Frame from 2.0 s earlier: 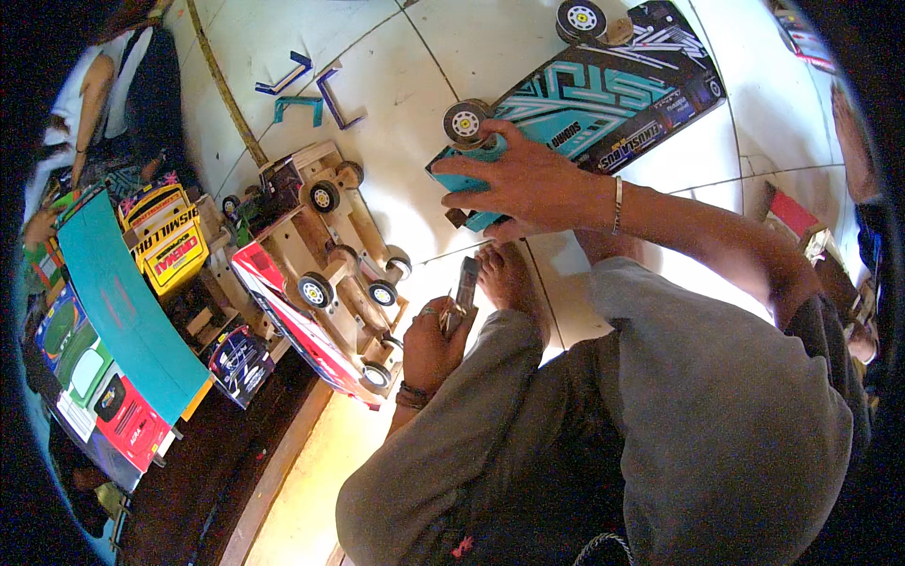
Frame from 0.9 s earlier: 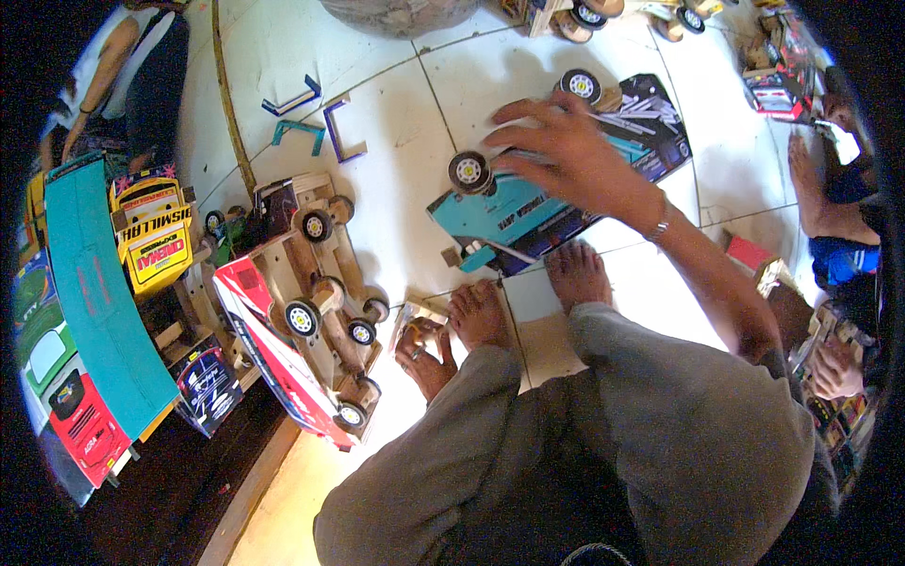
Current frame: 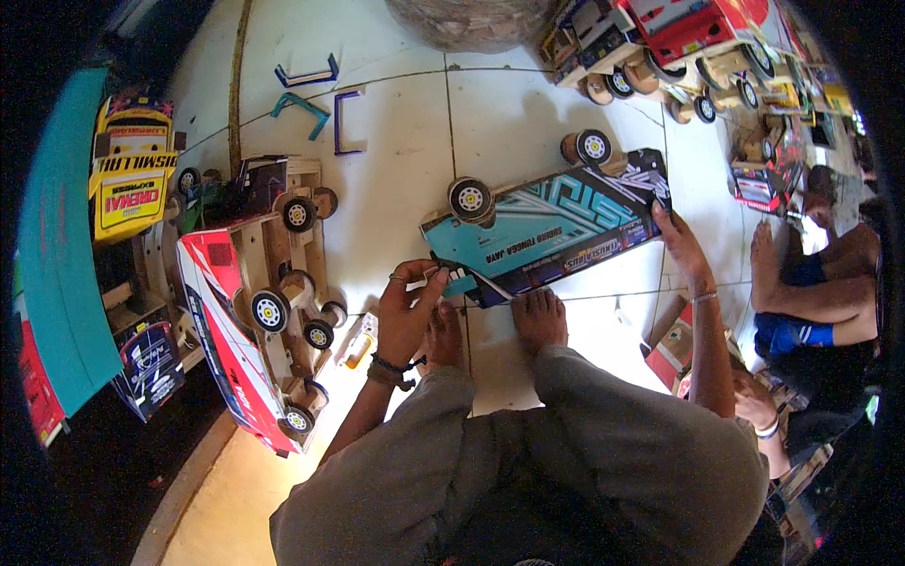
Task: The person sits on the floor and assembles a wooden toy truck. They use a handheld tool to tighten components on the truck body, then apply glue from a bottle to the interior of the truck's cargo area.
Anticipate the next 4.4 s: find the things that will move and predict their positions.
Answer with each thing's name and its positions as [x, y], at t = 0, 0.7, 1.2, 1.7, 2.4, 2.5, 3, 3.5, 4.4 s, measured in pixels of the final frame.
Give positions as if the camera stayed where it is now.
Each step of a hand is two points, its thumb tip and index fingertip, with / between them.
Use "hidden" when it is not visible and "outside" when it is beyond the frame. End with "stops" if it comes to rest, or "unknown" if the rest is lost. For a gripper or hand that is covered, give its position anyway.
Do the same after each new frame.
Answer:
teal wooden toy bus: [549, 226] [578, 217] [578, 198] [575, 201] [578, 203] [578, 205] [581, 204] [569, 210] [560, 212]
white glue bottle: hidden hidden hidden hidden hidden hidden [658, 293] [591, 199] [567, 195]
left hand: [437, 276]/[433, 269] [434, 272]/[455, 262] [429, 252]/[451, 244] [413, 237]/[427, 216] [422, 227]/[442, 223] [422, 228]/[443, 223] [437, 236]/[452, 216] [444, 237]/[445, 211] [479, 256]/[446, 211]
right hand: [661, 199]/[658, 201] [709, 173]/[703, 178] [534, 275]/[540, 257] [520, 313]/[518, 296] [523, 314]/[521, 294] [522, 315]/[519, 295] [533, 302]/[538, 289] [558, 213]/[565, 191] [532, 205]/[537, 186]

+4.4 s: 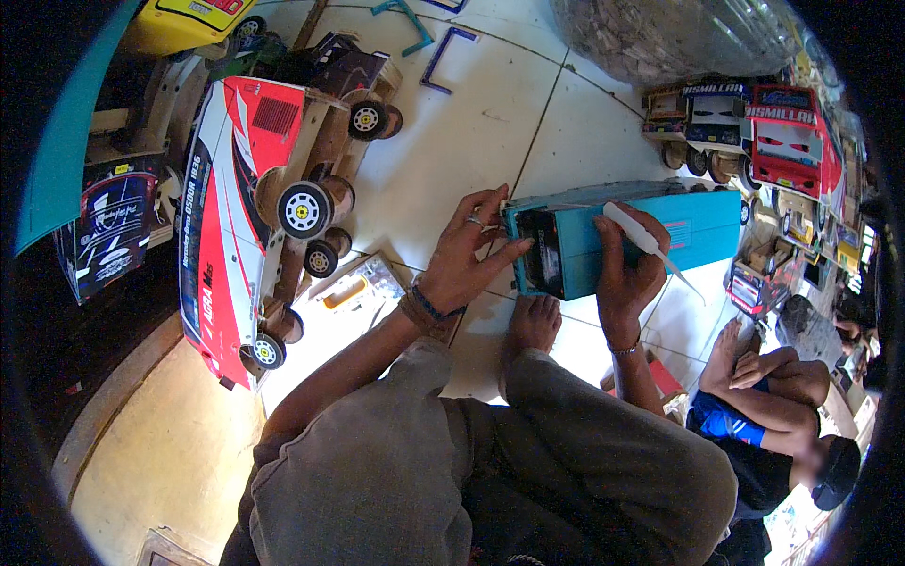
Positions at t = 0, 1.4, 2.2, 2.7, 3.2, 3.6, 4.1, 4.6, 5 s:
white glue bottle: [635, 231] [635, 224] [621, 215] [613, 207] [618, 211] [620, 211] [641, 201] [623, 168] [630, 170]
left hand: [523, 245]/[510, 189] [508, 238]/[493, 186] [487, 281]/[496, 268] [485, 268]/[494, 258] [485, 268]/[487, 258] [491, 269]/[494, 263] [486, 231]/[498, 237] [498, 242]/[500, 195] [520, 275]/[506, 195]
right hand: [599, 223]/[614, 210] [605, 217]/[617, 206] [592, 214]/[599, 203] [582, 214]/[589, 198] [586, 214]/[590, 201] [587, 215]/[597, 200] [623, 227]/[622, 207] [625, 186]/[621, 161] [639, 178]/[632, 162]

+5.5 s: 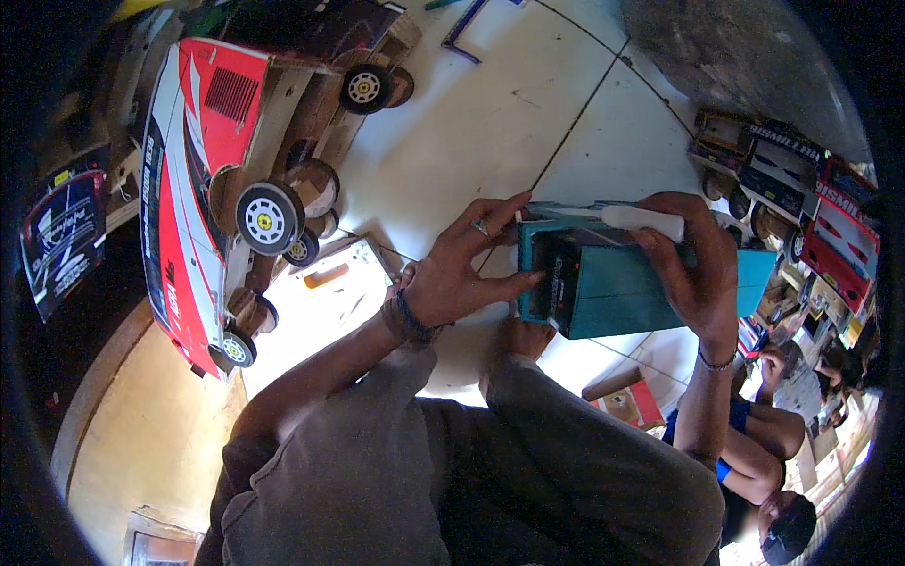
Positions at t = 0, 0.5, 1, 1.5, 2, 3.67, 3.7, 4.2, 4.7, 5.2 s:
white glue bottle: [639, 222] [624, 238] [622, 237] [624, 239] hidden [610, 252] [611, 252] [611, 253] [629, 253] [629, 247]
left hand: [530, 284]/[529, 194] [538, 286]/[536, 194] [538, 284]/[536, 192] [539, 282]/[533, 190] [538, 284]/[525, 202] [540, 282]/[503, 176] [540, 282]/[503, 176] [537, 279]/[501, 181] [530, 279]/[503, 191] [530, 287]/[516, 192]
right hand: [639, 235]/[647, 207] [626, 256]/[634, 224] stops

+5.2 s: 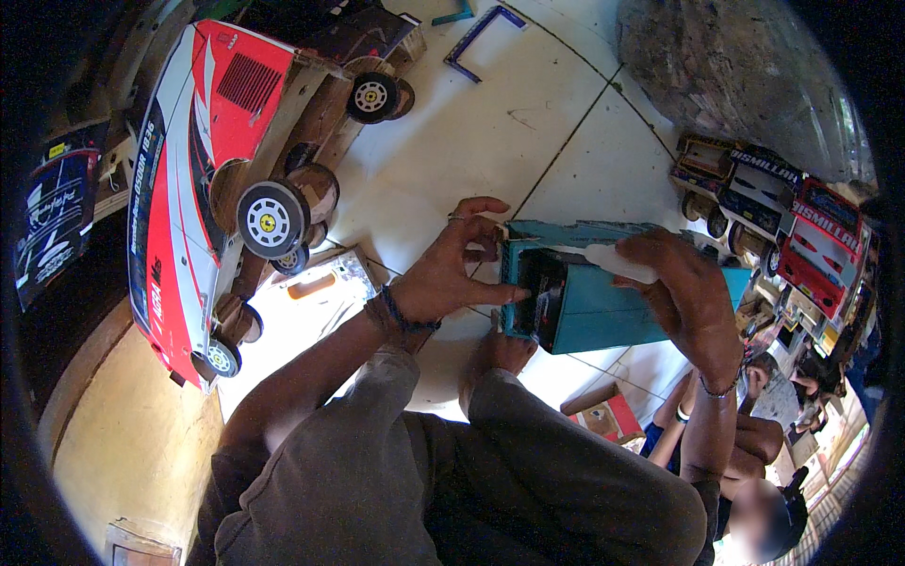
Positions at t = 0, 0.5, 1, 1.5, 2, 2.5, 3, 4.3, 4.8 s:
white glue bottle: [618, 263] [618, 257] [632, 253] [645, 264] [645, 264] [647, 264] [636, 272] stops
left hand: [518, 302]/[506, 210] [517, 304]/[515, 195] [516, 304]/[522, 193] [509, 307]/[528, 190] [511, 303]/[519, 181] [511, 303]/[518, 178] [512, 304]/[518, 179] [506, 299]/[502, 227] [503, 302]/[502, 236]
right hand: [635, 278]/[624, 250] [638, 273]/[625, 245] [646, 271]/[641, 243] [648, 287]/[653, 250] [645, 291]/[653, 253] [656, 276]/[655, 246] [644, 300]/[644, 259] [648, 286]/[642, 260] [646, 289]/[642, 259]

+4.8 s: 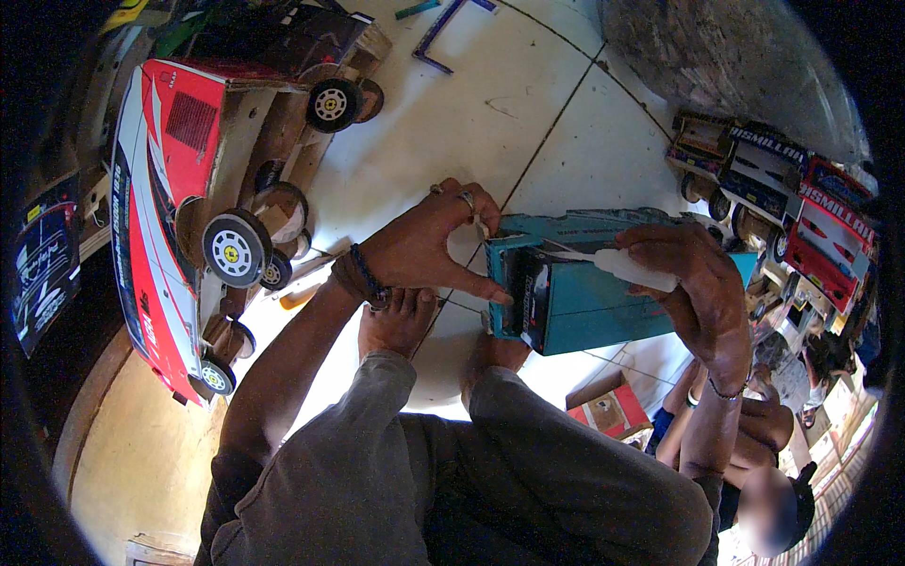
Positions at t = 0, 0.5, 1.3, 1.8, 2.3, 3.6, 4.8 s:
teal wooden toy bus: [608, 286] [606, 285] [606, 285] [612, 289] [626, 298] [614, 311] [614, 311]
white glue bottle: [632, 269] [633, 267] [638, 262] [675, 265] [647, 361] [625, 382] [511, 376]
left hand: [493, 302]/[489, 233] [491, 301]/[486, 231] [487, 296]/[484, 232] [487, 296]/[484, 229] [478, 262]/[483, 208] [475, 174]/[488, 179] [449, 261]/[458, 263]
right hand: [642, 284]/[635, 255] [645, 282]/[637, 254] [655, 271]/[642, 249] [671, 280]/[683, 246] [638, 369]/[653, 352] [618, 392]/[629, 374] [501, 398]/[525, 374]

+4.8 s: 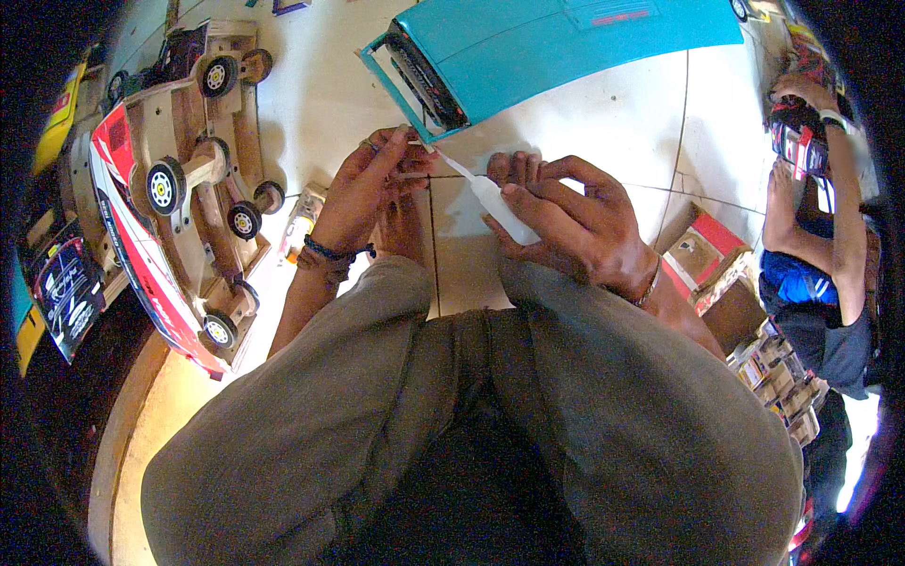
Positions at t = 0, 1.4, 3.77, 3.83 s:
white glue bottle: [502, 209] [495, 213] [535, 212] [535, 212]
left hand: [394, 135]/[416, 138] [403, 147]/[410, 149] [389, 141]/[396, 143] [389, 142]/[395, 143]
right hand: [514, 249]/[506, 193] [501, 245]/[499, 204] [527, 250]/[545, 200] [527, 250]/[544, 200]

